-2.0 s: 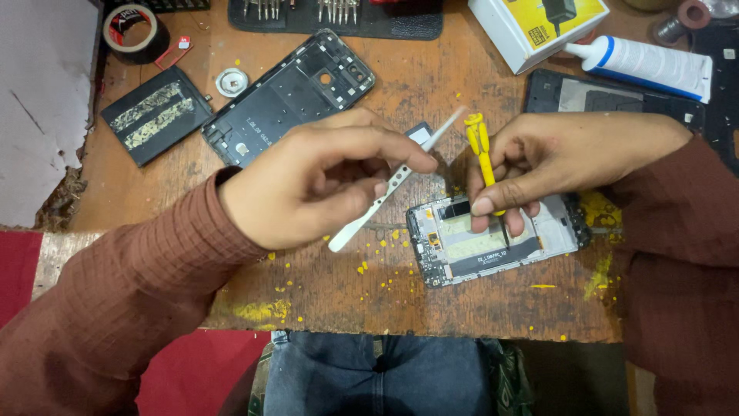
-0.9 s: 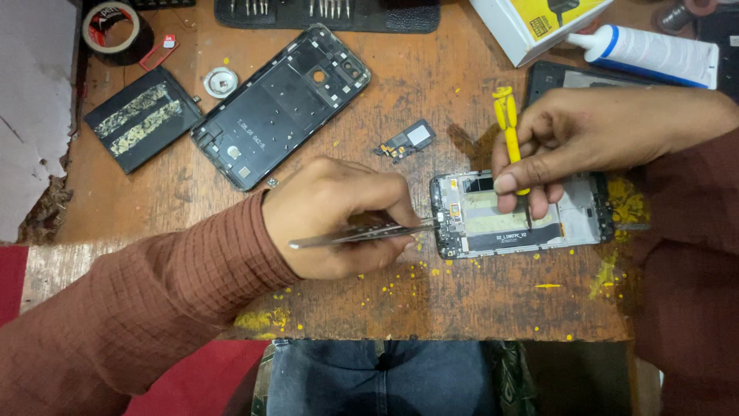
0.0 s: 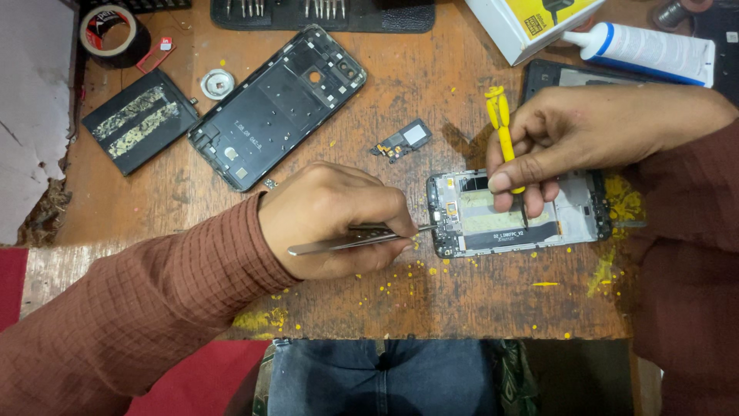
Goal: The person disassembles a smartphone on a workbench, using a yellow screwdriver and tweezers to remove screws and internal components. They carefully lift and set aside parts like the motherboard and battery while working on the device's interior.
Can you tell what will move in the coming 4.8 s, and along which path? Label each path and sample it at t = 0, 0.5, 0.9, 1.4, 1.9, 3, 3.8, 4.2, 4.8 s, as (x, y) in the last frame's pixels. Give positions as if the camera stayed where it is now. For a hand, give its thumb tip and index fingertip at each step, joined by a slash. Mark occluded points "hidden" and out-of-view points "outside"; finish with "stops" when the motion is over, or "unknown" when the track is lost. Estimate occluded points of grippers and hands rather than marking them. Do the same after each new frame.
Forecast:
metal tweezers: (363, 239) (363, 239) (353, 236) (283, 143) (254, 111) (266, 120) (363, 254) (358, 243) (359, 244)
left hand: (395, 256)/(397, 240) (391, 256)/(395, 240) (386, 250)/(390, 236) (338, 142)/(331, 136) (289, 115)/(278, 101) (293, 120)/(283, 103) (393, 259)/(401, 237) (388, 252)/(396, 230) (385, 248)/(393, 233)

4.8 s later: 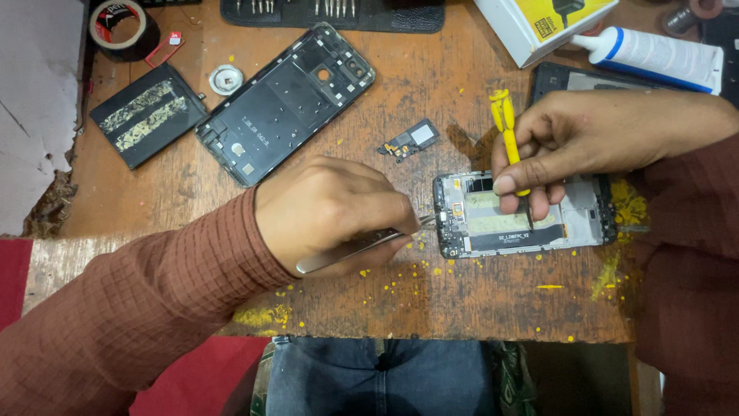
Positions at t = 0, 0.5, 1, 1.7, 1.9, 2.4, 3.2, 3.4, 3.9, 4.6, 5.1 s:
metal tweezers: (367, 244) (370, 251) (368, 257) (373, 252) (362, 258) (374, 251) (375, 257) (375, 256) (374, 259) (370, 252) (373, 253)
yellow screwdriver: (513, 150) (508, 153) (503, 156) (467, 177) (467, 187) (466, 172) stops
opened smartphone chassis: (525, 214) (525, 214) (526, 215) (529, 218) (530, 222) (533, 228) stops
left hand: (393, 248)/(401, 233) (393, 265)/(404, 242) (399, 268)/(405, 252) (400, 266)/(411, 246) (397, 274)/(403, 258) (405, 257)/(409, 236) (404, 259)/(418, 242) (401, 261)/(419, 243) stops
right hand: (512, 178)/(512, 191) (511, 181)/(502, 187) (492, 208)/(491, 194) (483, 218)/(456, 183) (487, 219)/(451, 187) (487, 195)/(483, 179) (481, 197)/(476, 177) (472, 202)/(465, 176) stops

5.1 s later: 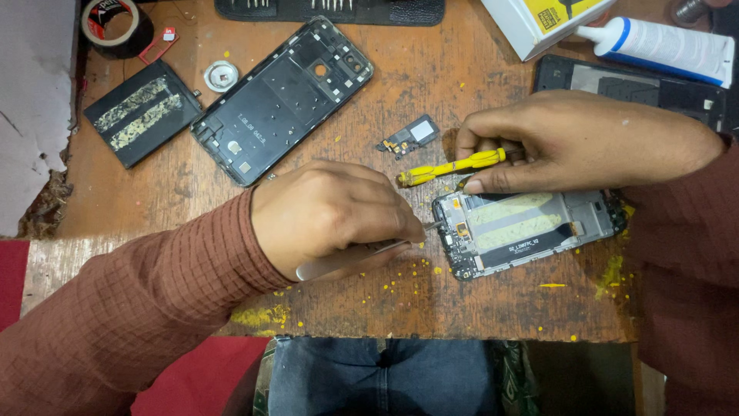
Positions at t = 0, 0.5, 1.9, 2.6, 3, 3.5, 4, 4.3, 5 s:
metal tweezers: (367, 251) (366, 253) (245, 162) (223, 128) (272, 142) (349, 280) (366, 276) (370, 276) (373, 279)
left hand: (392, 255)/(416, 237) (390, 256)/(415, 235) (302, 159)/(307, 142) (267, 133)/(262, 120) (325, 131)/(324, 115) (401, 255)/(404, 233) (403, 273)/(416, 251) stops

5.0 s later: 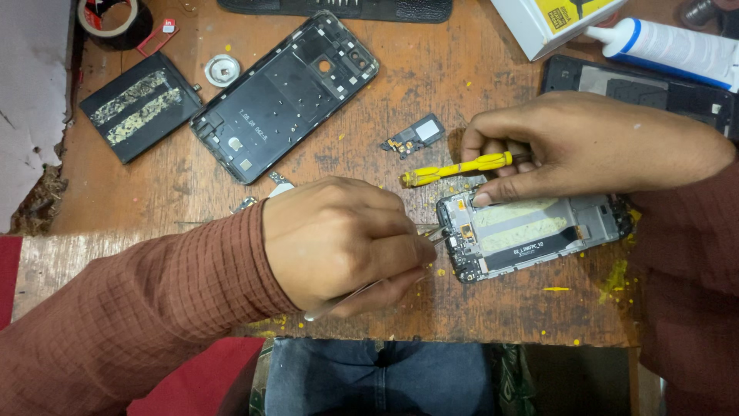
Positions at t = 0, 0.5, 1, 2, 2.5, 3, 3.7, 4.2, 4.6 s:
metal tweezers: (374, 281) (373, 281) (381, 311) (376, 316) (375, 316) (375, 321) (393, 224) (387, 211) (414, 180)
yellow screwdriver: (465, 168) (465, 168) (465, 168) (463, 166) (463, 167) (465, 167) (578, 89) (515, 173) (444, 203)
left hand: (406, 279)/(424, 253) (407, 275)/(421, 259) (395, 321)/(430, 292) (390, 326)/(395, 297) (392, 322)/(399, 295) (390, 330)/(403, 305) (390, 242)/(415, 210) (425, 231)/(433, 188) (419, 250)/(438, 151)
right hand: (475, 209)/(463, 169) (474, 209)/(463, 169) (471, 209)/(461, 169) (468, 210)/(459, 170) (470, 211)/(463, 171) (471, 210)/(463, 172) (540, 158)/(515, 143) (494, 234)/(467, 199) (511, 237)/(461, 163)

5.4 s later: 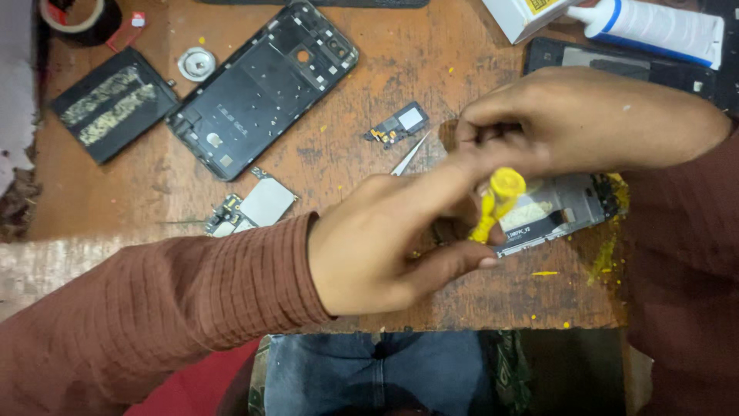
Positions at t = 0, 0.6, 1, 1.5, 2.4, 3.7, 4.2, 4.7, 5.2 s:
yellow screwdriver: (492, 213) (474, 211) (481, 229) (479, 236) hidden (466, 283) (471, 308) (462, 275) (446, 287)
opened smartphone chassis: (528, 210) (519, 212) (520, 213) (517, 213) (515, 209) (501, 223) (489, 225) (489, 227) (491, 239)
left hand: (479, 261)/(499, 197) (463, 240)/(493, 155) (465, 256)/(511, 193) (472, 261)/(511, 205) (462, 286)/(530, 258) (442, 287)/(524, 268) (458, 318)/(515, 301) (461, 297)/(501, 259) (460, 317)/(479, 267)
right hand: (484, 171)/(473, 157) (469, 191)/(461, 159) (481, 173)/(461, 156) (470, 189)/(452, 159) (470, 208)/(474, 169) (446, 220)/(455, 184) (463, 213)/(479, 175) (486, 200)/(508, 182) (488, 210)/(510, 199)

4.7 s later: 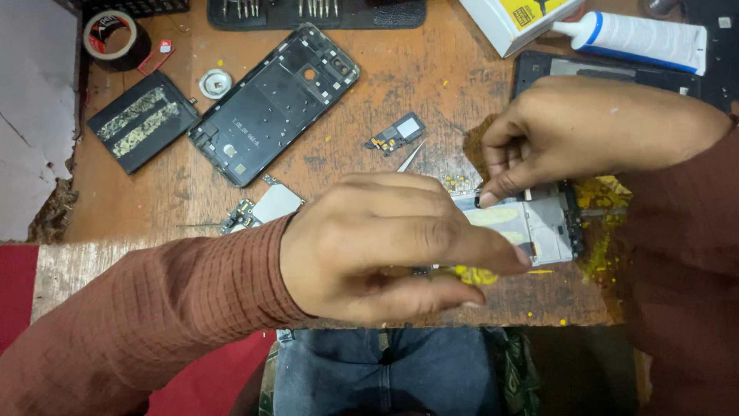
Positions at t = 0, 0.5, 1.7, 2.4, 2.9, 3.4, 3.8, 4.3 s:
yellow screwdriver: (462, 273) (446, 285) hidden (450, 250) (429, 276) (419, 277) stops
opened smartphone chassis: (493, 229) (496, 241) stops
left hand: (462, 295)/(500, 256) (460, 314)/(478, 264) (413, 286)/(515, 255) (438, 283)/(500, 213) (404, 279)/(431, 258) (401, 268)/(424, 258) (401, 264)/(416, 251) (411, 257)/(414, 239)
right hand: (489, 202)/(511, 183) (492, 212)/(514, 201) (495, 213)/(512, 201) (507, 201)/(512, 198) (494, 215)/(519, 201) stops

